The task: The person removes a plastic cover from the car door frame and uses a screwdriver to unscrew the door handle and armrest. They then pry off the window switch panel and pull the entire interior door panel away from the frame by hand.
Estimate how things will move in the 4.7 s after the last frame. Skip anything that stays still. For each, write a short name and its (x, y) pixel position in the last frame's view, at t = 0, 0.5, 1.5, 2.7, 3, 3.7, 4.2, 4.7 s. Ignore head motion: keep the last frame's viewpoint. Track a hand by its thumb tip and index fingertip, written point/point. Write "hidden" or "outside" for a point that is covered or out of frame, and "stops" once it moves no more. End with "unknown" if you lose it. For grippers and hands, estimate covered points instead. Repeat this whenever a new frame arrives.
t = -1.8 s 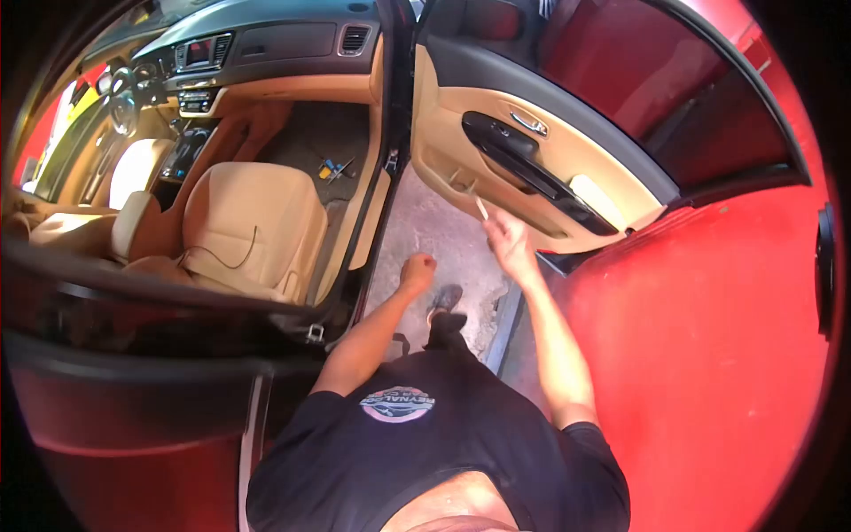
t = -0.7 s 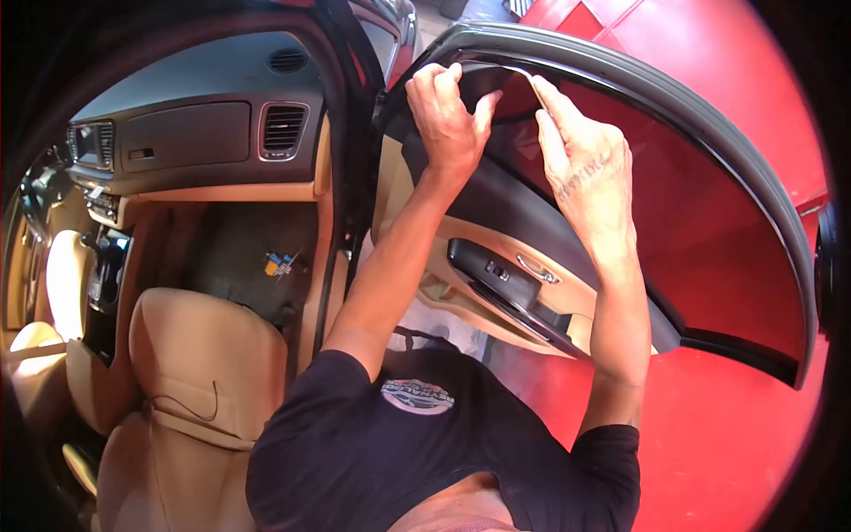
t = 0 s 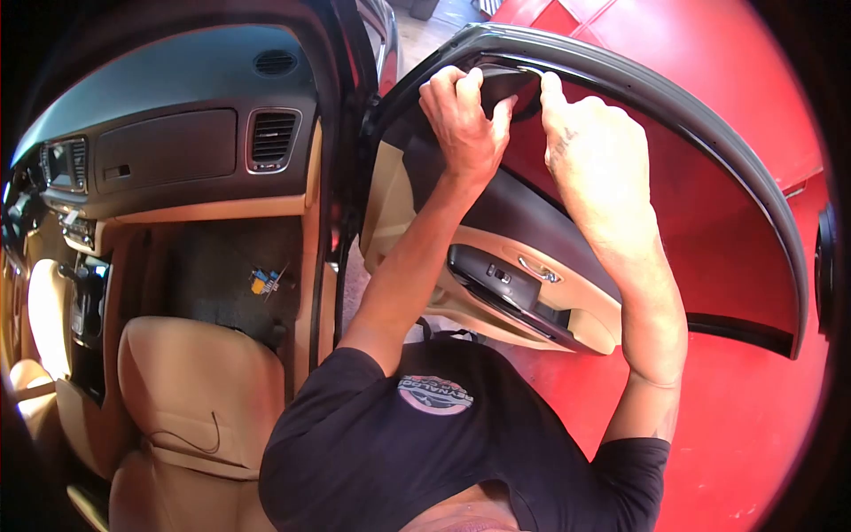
metal pry tool: (536, 73) (526, 66) (519, 69) (515, 74) (514, 74) (580, 100) (535, 206) (405, 241)
black plastic trim cover: (495, 89) (496, 89) (503, 88) (484, 93) (476, 96) (498, 144) (460, 210) (365, 245)
left hand: (507, 103)/(483, 74) (501, 104)/(480, 61) (508, 103)/(492, 64) (498, 110)/(463, 75) (483, 113)/(452, 83) (507, 163)/(492, 139) (460, 222)/(464, 218) (376, 243)/(361, 217)
right hand: (561, 121)/(547, 74) (545, 106)/(549, 103) (530, 111)/(539, 104) (555, 72)/(552, 72) (552, 79)/(546, 76) (598, 132)/(599, 112) (508, 219)/(496, 198) (397, 258)/(383, 232)

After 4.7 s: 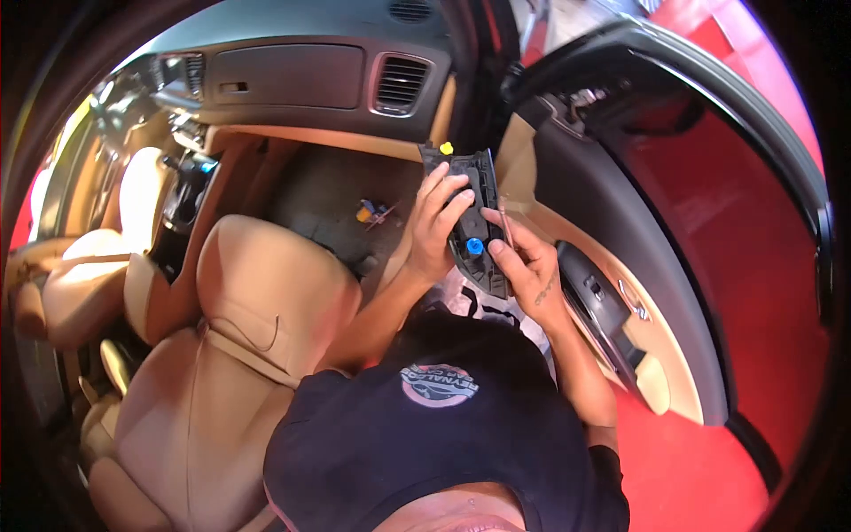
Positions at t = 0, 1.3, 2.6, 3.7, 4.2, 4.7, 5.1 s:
metal pry tool: (507, 230) (519, 326) (529, 373) hidden hidden (508, 411) (492, 389)
black plastic trim cover: (469, 217) (317, 228) (323, 202) stops
left hand: (478, 221)/(469, 191) (329, 211)/(321, 211) (477, 341)/(475, 335) (363, 312)/(360, 310) (383, 320)/(380, 317) (425, 302)/(425, 296) (453, 308)/(453, 310)
right hand: (493, 245)/(487, 213) (518, 323)/(514, 315) (527, 380)/(521, 374) (458, 435)/(454, 429) (457, 438)/(452, 433) (504, 413)/(504, 409) (488, 398)/(485, 398)

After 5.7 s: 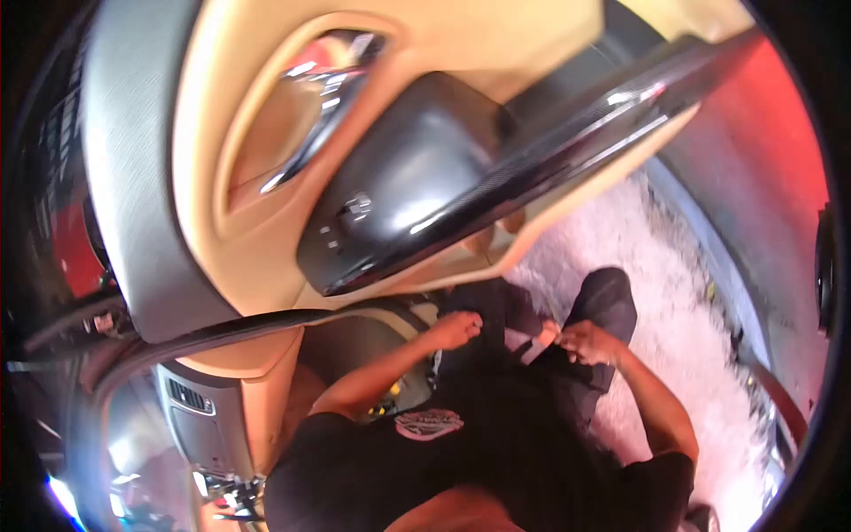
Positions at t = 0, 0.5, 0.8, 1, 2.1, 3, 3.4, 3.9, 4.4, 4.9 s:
metal pry tool: (544, 342) (543, 345) (531, 320) (538, 299) (352, 239) (302, 165) (320, 114) (303, 162) (317, 128) (235, 237)
small beige plastic cover: (282, 122) (282, 122) (282, 122) (282, 122) (282, 122) (282, 122) (282, 122) (282, 122) (279, 139) (246, 257)
chrome door handle lever: (316, 133) (316, 133) (316, 133) (316, 133) (336, 163) (307, 192) (324, 171) (322, 167) (330, 131) (336, 141)
left hand: (476, 331)/(478, 325) (455, 334)/(458, 327) (421, 344)/(422, 331) (365, 340)/(350, 329) (370, 295)/(300, 264) (335, 318)/(292, 279) (345, 309)/(307, 253) (305, 285)/(275, 247) (315, 255)/(284, 213) (360, 279)/(284, 237)
right hand: (563, 341)/(558, 347) (547, 353)/(546, 356) (533, 343)/(531, 338) (536, 319)/(533, 297) (374, 290)/(357, 196) (300, 184)/(330, 166) (320, 145)/(361, 131) (316, 202)/(315, 133) (298, 165)/(305, 95) (251, 275)/(190, 207)

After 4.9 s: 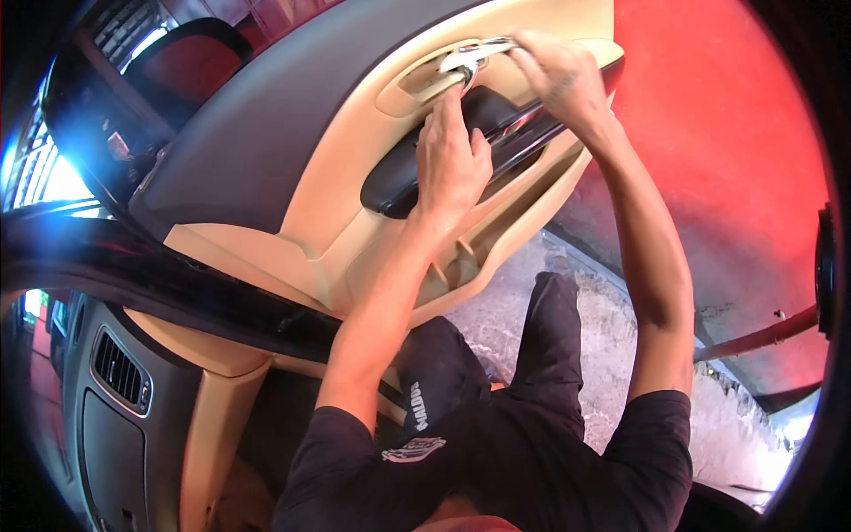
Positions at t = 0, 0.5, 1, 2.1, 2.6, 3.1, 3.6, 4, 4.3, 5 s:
metal pry tool: (495, 48) (544, 217) (522, 276) (472, 365) (478, 332) (512, 257) (532, 196) (566, 107) (552, 96) (500, 85)
small beige plastic cover: (448, 77) (533, 211) (504, 272) (313, 433) (317, 439) (329, 435) (329, 435) (329, 435) hidden hidden
chrome door handle lever: (467, 80) (455, 83) (445, 82) stops
left hand: (476, 129)/(458, 86) (456, 123)/(432, 85) (460, 168)/(447, 128) (313, 432)/(316, 431) (316, 444)/(313, 443) (372, 375)/(372, 372) (399, 214)/(388, 181) (405, 206)/(397, 177) (401, 209)/(390, 179) (397, 217)/(386, 189)
right hand: (514, 48)/(510, 31) (545, 223)/(542, 219) (517, 279)/(514, 277) (474, 367)/(467, 366) (485, 339)/(473, 332) (512, 265)/(505, 259) (532, 202)/(528, 194) (565, 119)/(566, 101) (556, 109)/(548, 95) (500, 96)/(502, 89)

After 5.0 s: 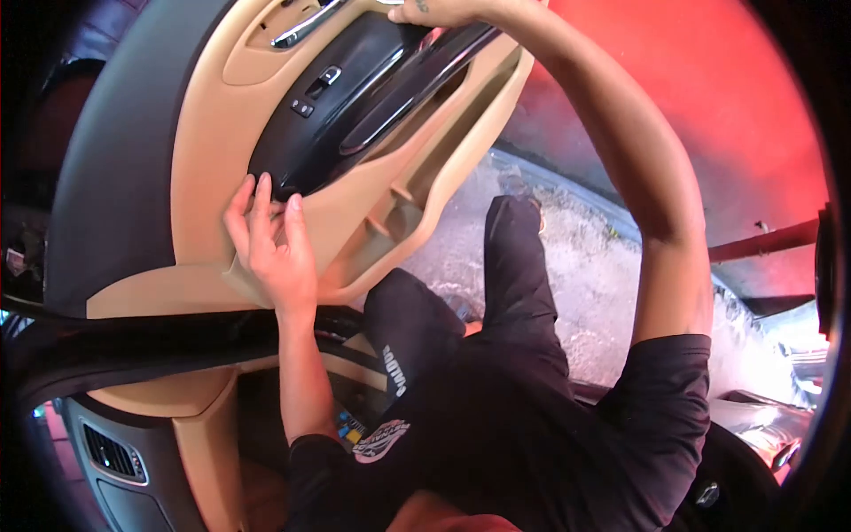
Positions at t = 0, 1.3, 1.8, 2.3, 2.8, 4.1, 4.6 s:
metal pry tool: (395, 4) (416, 2) (401, 4) outside (429, 5) (377, 164) (381, 167)
left hand: (291, 202)/(267, 174) (313, 239)/(269, 208) (302, 232)/(260, 202) (322, 240)/(286, 205) (312, 239)/(283, 208) unknown
right hand: (396, 17)/(399, 9) (410, 24)/(407, 15) (389, 20)/(423, 22) (401, 18)/(427, 22) (421, 24)/(423, 15) (378, 171)/(374, 158) (388, 175)/(378, 161)

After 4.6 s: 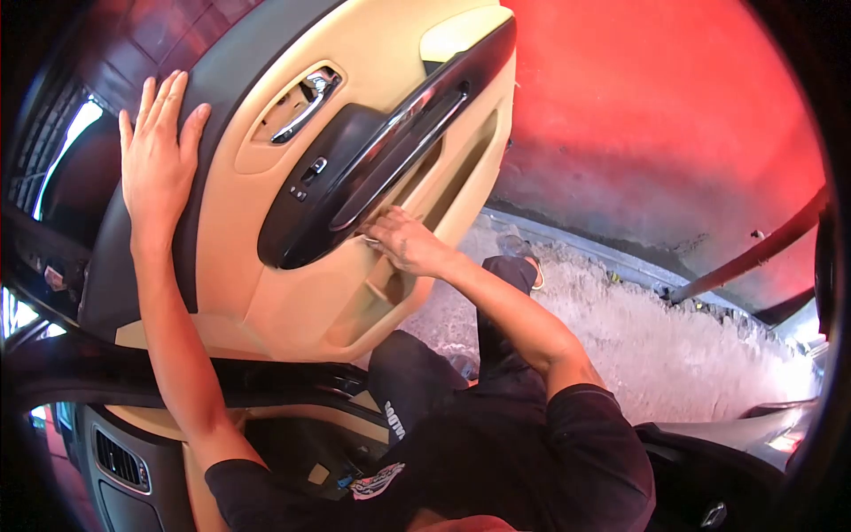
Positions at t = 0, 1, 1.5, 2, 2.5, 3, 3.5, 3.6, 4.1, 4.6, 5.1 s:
metal pry tool: (370, 239) (444, 94) (444, 112) (433, 121) (428, 122) (443, 152) (484, 224) (494, 200) (532, 239) (580, 161) (539, 37)
left hand: (200, 105)/(181, 73) (406, 139)/(402, 105) (331, 261)/(307, 232) (311, 277)/(285, 254) (307, 290)/(277, 270) (301, 298)/(285, 278) (380, 204)/(368, 165) (404, 171)/(391, 130) (415, 113)/(411, 84) (434, 105)/(436, 64) (470, 61)/(443, 76)
right hand: (376, 246)/(367, 234) (445, 102)/(432, 73) (417, 130)/(397, 106) (416, 128)/(399, 103) (413, 131)/(396, 105) (414, 140)/(395, 121) (483, 235)/(485, 225) (494, 207)/(489, 198) (530, 237)/(526, 237) (584, 160)/(576, 165) (545, 37)/(536, 40)

